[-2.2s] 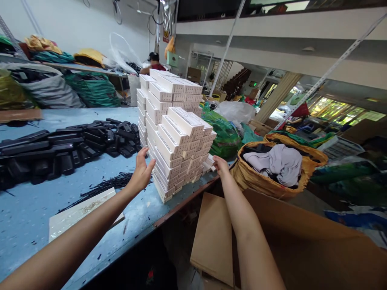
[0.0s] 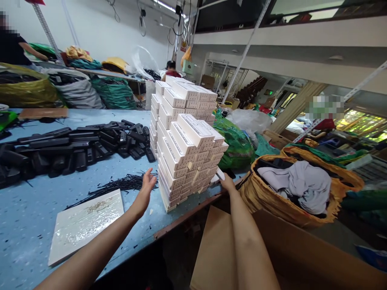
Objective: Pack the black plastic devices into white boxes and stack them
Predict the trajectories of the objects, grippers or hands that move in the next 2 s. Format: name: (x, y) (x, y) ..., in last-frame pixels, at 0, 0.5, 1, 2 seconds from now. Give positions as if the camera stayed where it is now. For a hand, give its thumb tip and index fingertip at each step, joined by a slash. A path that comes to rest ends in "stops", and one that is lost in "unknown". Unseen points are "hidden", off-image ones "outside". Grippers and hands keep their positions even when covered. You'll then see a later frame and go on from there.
left hand: (153, 176)/(151, 169) (163, 171)/(161, 160) (160, 170)/(157, 162) (169, 166)/(162, 156)
right hand: (219, 173)/(221, 172) (218, 157)/(213, 157) unknown

